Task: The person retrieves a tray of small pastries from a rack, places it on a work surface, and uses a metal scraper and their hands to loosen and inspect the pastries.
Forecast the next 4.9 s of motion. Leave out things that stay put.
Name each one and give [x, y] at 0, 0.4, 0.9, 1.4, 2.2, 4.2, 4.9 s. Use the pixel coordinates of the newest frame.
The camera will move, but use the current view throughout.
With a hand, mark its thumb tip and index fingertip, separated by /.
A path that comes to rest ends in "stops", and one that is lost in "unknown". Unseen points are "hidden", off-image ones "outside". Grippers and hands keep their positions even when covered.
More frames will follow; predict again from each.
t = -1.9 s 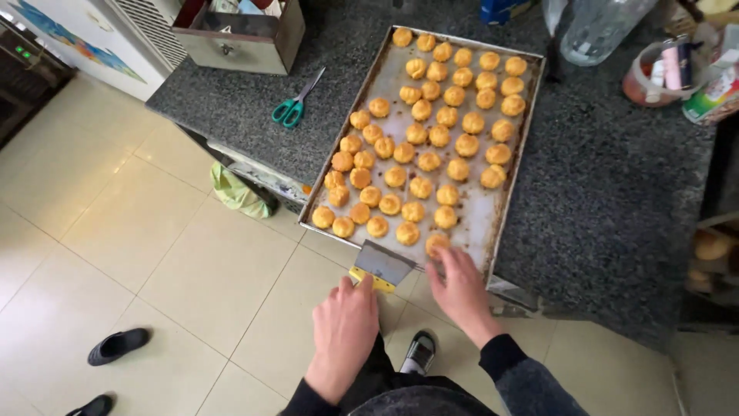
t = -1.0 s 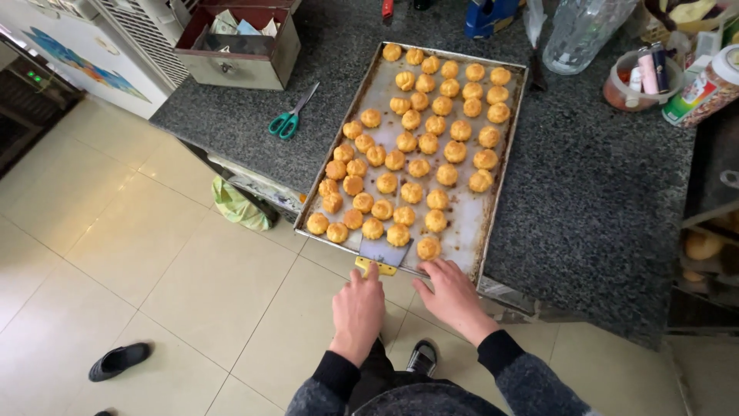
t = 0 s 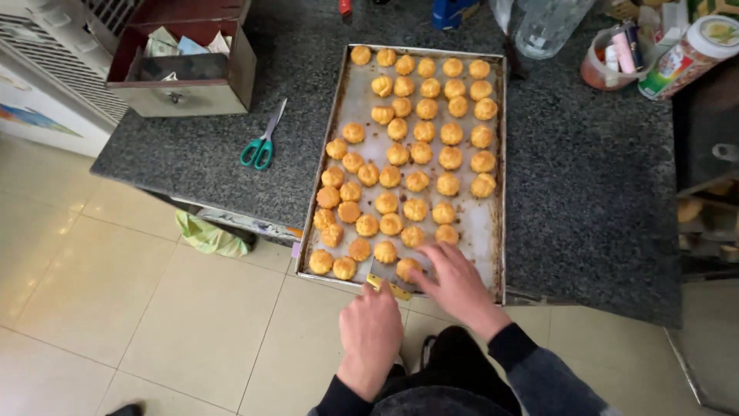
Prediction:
metal scraper with yellow handle: [389, 283] [376, 292] [362, 300] [341, 304] [336, 296] hidden [395, 215]
left hand: [382, 307]/[383, 295] [366, 327]/[368, 311] [359, 331]/[351, 314] [343, 339]/[331, 320] [340, 330]/[324, 312] unknown
right hand: [408, 272]/[417, 250] [397, 271]/[403, 247] [383, 246]/[393, 210] [382, 248]/[389, 220] [396, 246]/[395, 233] unknown

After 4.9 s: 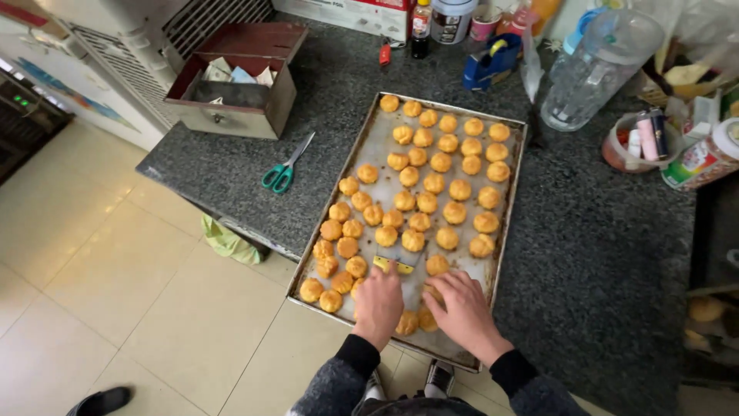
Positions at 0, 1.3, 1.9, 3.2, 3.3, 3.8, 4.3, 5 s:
metal scraper with yellow handle: [394, 261] [364, 270] [317, 281] [406, 242] [407, 239] [412, 216] [414, 203] [381, 197]
small golden pastry: [393, 218] [393, 218] [393, 218] [393, 218] [393, 218] [405, 193] [406, 191] hidden
small golden pastry: [419, 222] [419, 222] [419, 222] [419, 222] [419, 222] [429, 195] [429, 192] [397, 198]
left hand: [388, 285]/[392, 265] [355, 282]/[362, 300] [305, 304]/[301, 303] [394, 264]/[398, 248] [395, 263]/[399, 246] [406, 237]/[408, 221] [411, 223]/[413, 203] [373, 225]/[378, 221]
right hand: [425, 295]/[426, 284] [385, 231]/[393, 219] [391, 245]/[395, 243] [493, 258]/[505, 236] [496, 260]/[508, 239] [496, 264]/[505, 244] [497, 263]/[506, 244] [416, 180]/[425, 160]

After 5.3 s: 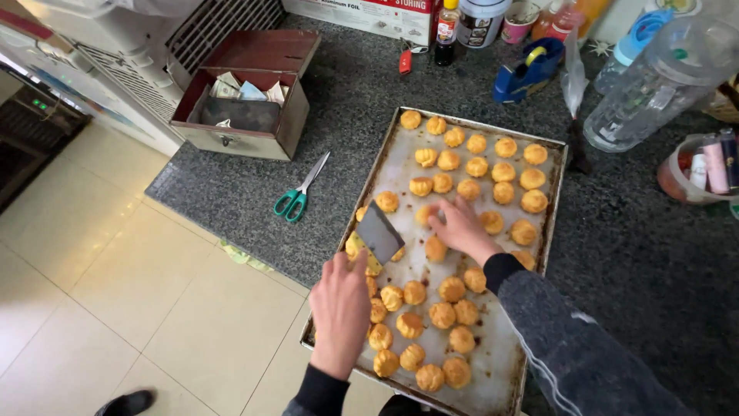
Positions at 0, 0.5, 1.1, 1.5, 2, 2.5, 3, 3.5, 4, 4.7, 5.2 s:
metal scraper with yellow handle: [371, 243] [394, 223] [437, 231] [446, 213] [451, 192] [416, 194] [383, 183] [417, 169] [456, 170] [452, 163] [416, 200]
metal baking tray: [443, 257] [443, 257] [437, 256] [436, 252] [435, 251] [448, 234] [448, 234] [448, 234] [438, 241] [442, 243] [436, 258]
left hand: [350, 278]/[360, 252] [391, 267]/[383, 232] [430, 257]/[431, 247] [440, 239]/[444, 227] [448, 217]/[450, 198] [403, 228]/[412, 212] [369, 219]/[375, 197] [406, 198]/[406, 176] [448, 187]/[451, 183] [446, 181]/[448, 183] [409, 232]/[407, 212]
right hand: [428, 219]/[436, 206] [428, 244]/[430, 228] [534, 284]/[539, 257] [534, 287]/[540, 259] [534, 289]/[540, 260] [476, 183]/[486, 168] [450, 161]/[468, 151] [472, 164]/[472, 158] [546, 257]/[555, 241] [542, 257]/[543, 245] [562, 274]/[570, 258]

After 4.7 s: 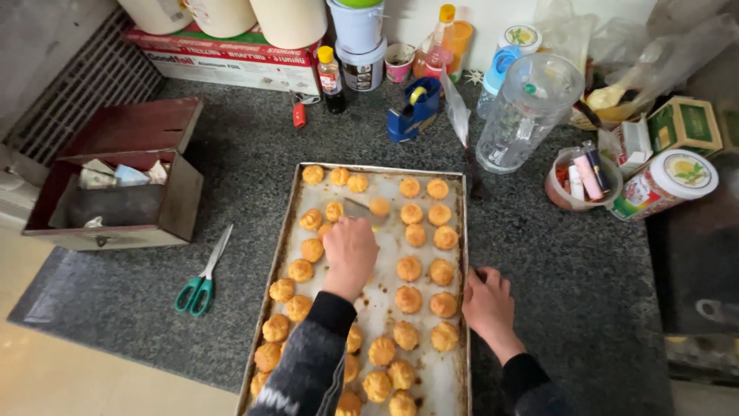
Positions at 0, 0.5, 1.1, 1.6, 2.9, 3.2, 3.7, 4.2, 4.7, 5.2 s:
metal scraper with yellow handle: [360, 215] [319, 276] outside outside outside outside outside outside [423, 388] [422, 347]
metal baking tray: [367, 300] [363, 320] [363, 320] [368, 323] [365, 305] [365, 305] [365, 305] [365, 305] [364, 318] [364, 334]
small golden pastry: [443, 336] [443, 336] [443, 336] [443, 336] [443, 336] [443, 336] [443, 336] [443, 336] [443, 336] [438, 322]
small golden pastry: hidden [403, 336] [403, 336] [403, 336] [403, 336] [403, 336] [403, 336] [403, 336] [403, 336] [394, 319]
left hand: [357, 236]/[361, 236] [318, 315]/[313, 291] outside outside outside outside outside outside outside/[418, 389] [427, 386]/[421, 353]
right hand: [468, 288]/[467, 273] [487, 305]/[492, 285] outside/[470, 385] outside/[466, 396] [421, 385]/[419, 357] [403, 384]/[405, 355] [385, 405]/[384, 387] [465, 380]/[475, 346] [460, 385]/[468, 343] [462, 391]/[465, 347]

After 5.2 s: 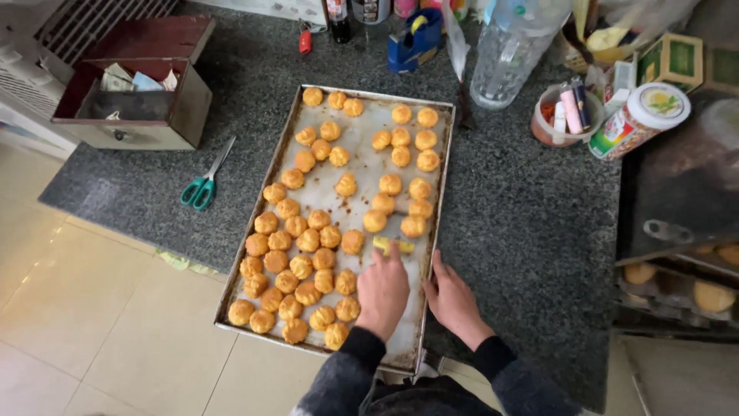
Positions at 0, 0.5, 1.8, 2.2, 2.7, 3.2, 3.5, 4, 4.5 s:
metal scraper with yellow handle: [395, 240] [349, 255] [393, 226] [403, 207] [407, 185] [364, 176] [344, 181] [390, 173] [410, 174]
metal baking tray: [344, 222] [348, 225] [346, 216] [347, 210] [348, 206] [360, 206] [360, 206] [358, 209] [351, 211]
small golden pastry: [413, 226] [396, 262] hidden hidden hidden hidden hidden hidden hidden
small golden pastry: [390, 184] [390, 184] [390, 184] [393, 179] [400, 166] [376, 172] hidden hidden hidden
small golden pastry: [420, 188] [420, 188] [420, 188] [423, 182] [426, 166] [382, 190] hidden hidden hidden
left hand: [395, 272]/[393, 246] [337, 297]/[344, 275] [394, 252]/[391, 238] [405, 233]/[402, 215] [407, 205]/[404, 192] [355, 225]/[362, 195] [331, 229]/[339, 194] [388, 203]/[382, 179] [415, 196]/[410, 181]
right hand: [428, 285]/[435, 251] [407, 224]/[418, 211] [431, 236]/[437, 220] [432, 233]/[438, 220] [430, 237]/[438, 220] [431, 162]/[442, 138] [405, 167]/[412, 154] [432, 185]/[430, 175] [445, 191]/[445, 179]

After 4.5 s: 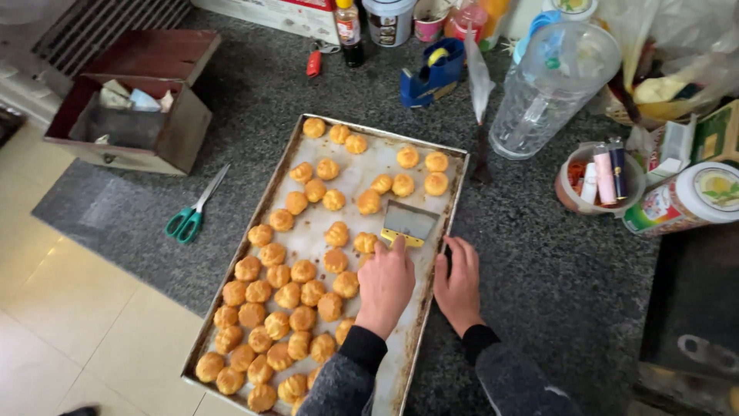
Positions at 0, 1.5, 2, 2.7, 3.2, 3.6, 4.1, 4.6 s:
metal scraper with yellow handle: [404, 233] [298, 273] [404, 294] [536, 319] stops
metal baking tray: [335, 268] [347, 253] stops
left hand: [406, 260]/[403, 241] [321, 317]/[290, 295] unknown
right hand: [441, 257]/[444, 240] [366, 299]/[368, 285] unknown

